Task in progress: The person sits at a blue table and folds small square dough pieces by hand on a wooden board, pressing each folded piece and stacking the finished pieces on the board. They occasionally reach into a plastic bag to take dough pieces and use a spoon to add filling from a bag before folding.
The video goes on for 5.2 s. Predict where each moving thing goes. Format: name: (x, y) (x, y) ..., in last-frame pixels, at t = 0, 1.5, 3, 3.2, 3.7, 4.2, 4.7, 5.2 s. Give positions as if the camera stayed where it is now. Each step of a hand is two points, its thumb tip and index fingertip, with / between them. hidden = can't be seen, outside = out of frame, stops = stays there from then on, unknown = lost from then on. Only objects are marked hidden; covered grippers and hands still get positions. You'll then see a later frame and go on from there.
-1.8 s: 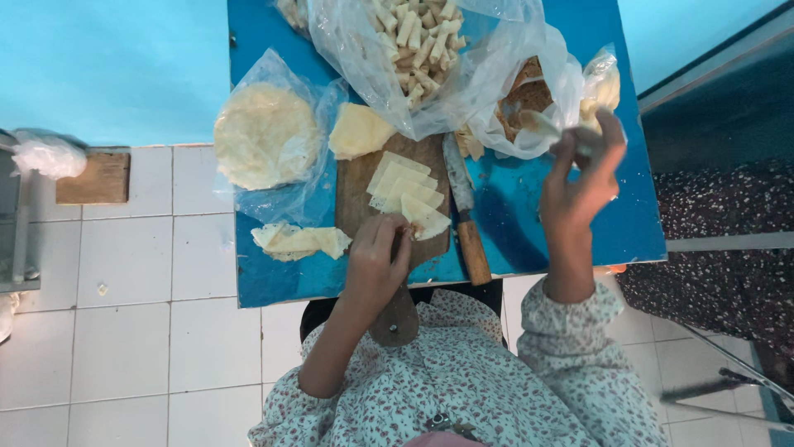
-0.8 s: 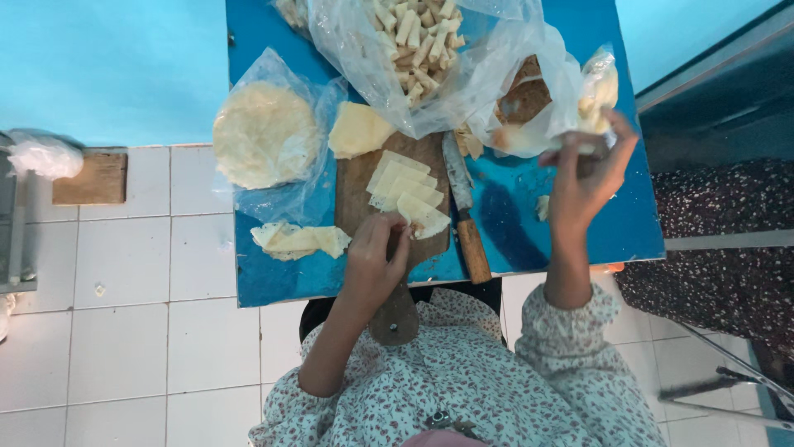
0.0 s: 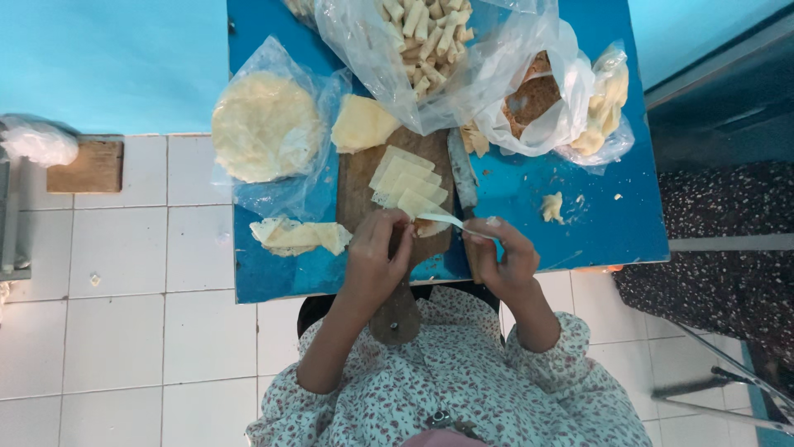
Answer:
white plastic spoon: (448, 220) (535, 124) stops
right hand: (480, 232)/(491, 220) (445, 226)/(461, 193) (426, 229)/(420, 205) (427, 221)/(423, 190) (430, 229)/(422, 199) (425, 215)/(420, 181) (423, 227)/(420, 193) (422, 216)/(424, 173)

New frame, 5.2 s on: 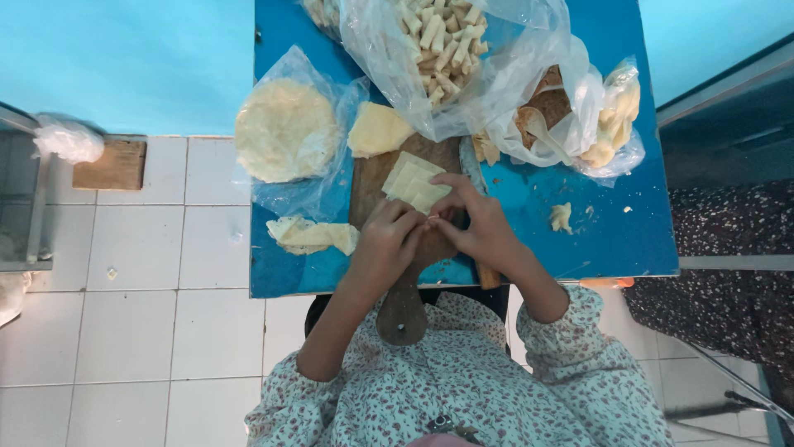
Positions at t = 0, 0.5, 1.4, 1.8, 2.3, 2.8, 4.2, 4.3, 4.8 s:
square dough wrapper: (427, 210) (428, 212) (427, 204) (426, 205) (425, 206) (421, 205) (474, 199) (473, 195) (490, 196)
left hand: (425, 230)/(423, 220) (421, 224)/(421, 217) (419, 216)/(423, 212) (417, 214)/(419, 209) (420, 217)/(419, 208) (412, 205)/(411, 192) (417, 213)/(406, 173) stops
right hand: (433, 223)/(436, 181) (442, 224)/(444, 203) (438, 213)/(437, 171) (437, 218)/(430, 188) (436, 213)/(429, 178) (436, 214)/(430, 201) (472, 206)/(484, 155) (483, 196)/(484, 153) (487, 197)/(511, 131)

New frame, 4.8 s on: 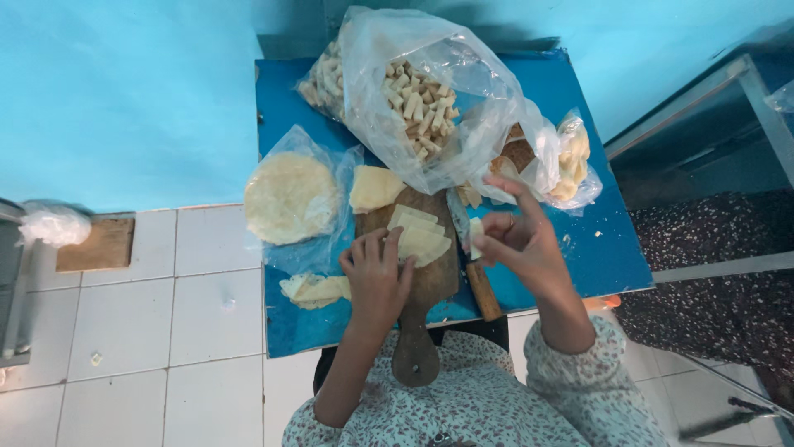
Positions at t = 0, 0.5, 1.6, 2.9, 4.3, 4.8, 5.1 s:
white plastic spoon: (514, 175) (514, 175) (514, 172) (445, 239) (528, 164) (463, 228) (446, 241)
left hand: (412, 259)/(398, 228) (410, 262)/(398, 235) (406, 277)/(399, 253) (403, 269)/(387, 256) (407, 260)/(404, 251) (406, 258)/(400, 250) (404, 257)/(400, 246)
right hand: (474, 238)/(486, 178) (532, 174)/(552, 142) (504, 195)/(511, 158) (470, 241)/(476, 212) (544, 168)/(555, 152) (490, 224)/(496, 204) (466, 249)/(465, 238)

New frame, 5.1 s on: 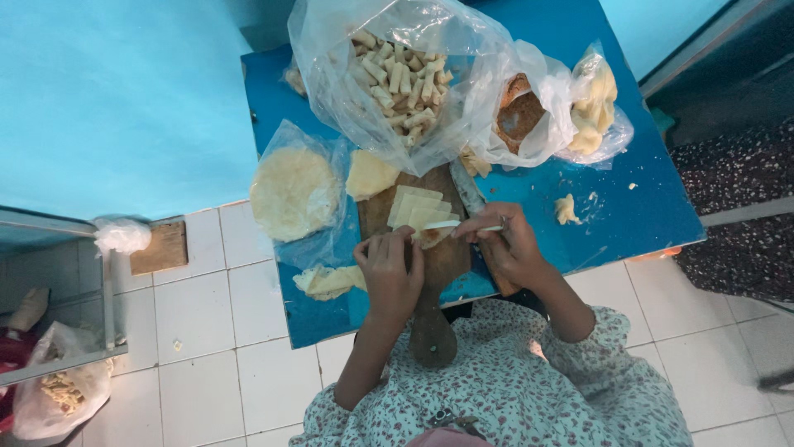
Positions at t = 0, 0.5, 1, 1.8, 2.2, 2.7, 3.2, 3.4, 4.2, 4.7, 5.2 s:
white plastic spoon: (454, 225) (547, 137) (529, 146) stops
left hand: (416, 243)/(411, 233) (421, 247)/(421, 231) (429, 250)/(433, 233) (432, 262)/(437, 238) (431, 263)/(433, 237) (431, 257)/(432, 237) (422, 240)/(425, 234) (422, 237)/(425, 230) stops
right hand: (481, 226)/(477, 216) (550, 150)/(584, 113) (460, 228)/(455, 201) (458, 229)/(460, 195) (448, 241)/(443, 213) (455, 244)/(443, 217) (449, 245)/(435, 217) (441, 238)/(430, 219) (444, 233)/(429, 210) (446, 225)/(424, 195) (443, 235)/(427, 215)

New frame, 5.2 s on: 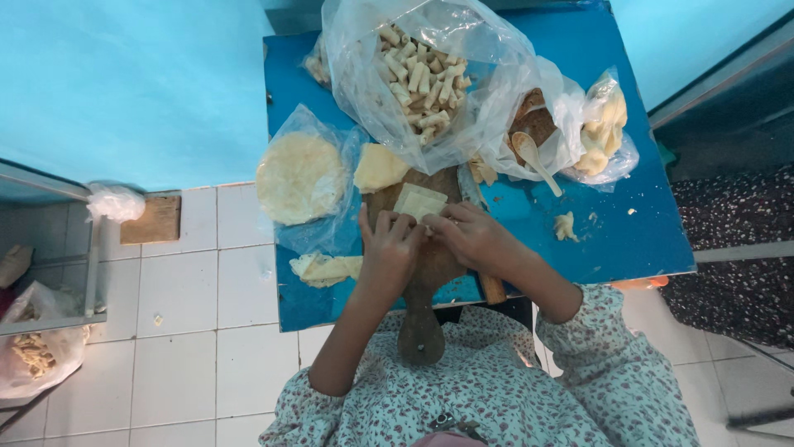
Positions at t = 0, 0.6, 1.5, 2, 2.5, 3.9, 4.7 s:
white plastic spoon: (535, 161) (535, 161) (535, 161) (535, 161) (535, 161) (550, 149) (559, 152)
square dough wrapper: (422, 220) (425, 215) (421, 220) (420, 194) (447, 233) hidden hidden
left hand: (418, 241)/(420, 230) (412, 237)/(422, 228) (414, 229)/(418, 225) (417, 227)/(410, 195) (421, 227)/(411, 195) (410, 235)/(404, 232) (410, 235)/(406, 223)
right hand: (440, 239)/(427, 218) (438, 230)/(428, 206) (443, 235)/(431, 220) (438, 219)/(430, 198) (457, 232)/(456, 180) (555, 157)/(570, 140) (570, 155)/(594, 141)

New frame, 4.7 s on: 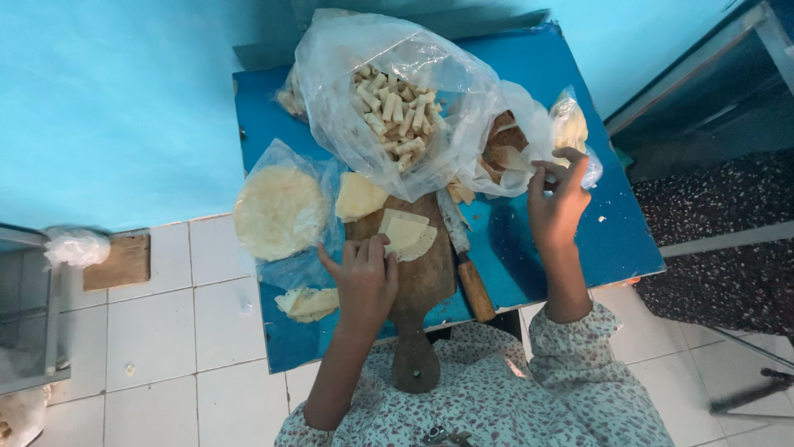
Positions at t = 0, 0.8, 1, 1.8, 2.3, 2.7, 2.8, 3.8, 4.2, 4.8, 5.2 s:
white plastic spoon: (527, 165) (518, 163) (513, 177) (431, 242) (515, 152) (496, 163) stops
left hand: (392, 256)/(387, 244) (391, 256)/(384, 245) (391, 255)/(387, 245) (395, 250)/(390, 239) (402, 254)/(407, 237) (406, 263)/(410, 246) (407, 263)/(411, 246) (411, 265)/(414, 247) (410, 266)/(413, 246) (410, 259)/(409, 242) (401, 252)/(407, 236)
right hand: (538, 167)/(559, 153) (541, 166)/(565, 154) (542, 179)/(566, 164) (468, 252)/(463, 244) (539, 175)/(564, 150) (436, 236)/(435, 209) (437, 235)/(434, 208) (425, 242)/(427, 210) (426, 248)/(427, 215) (425, 243)/(418, 220) (419, 246)/(412, 228)

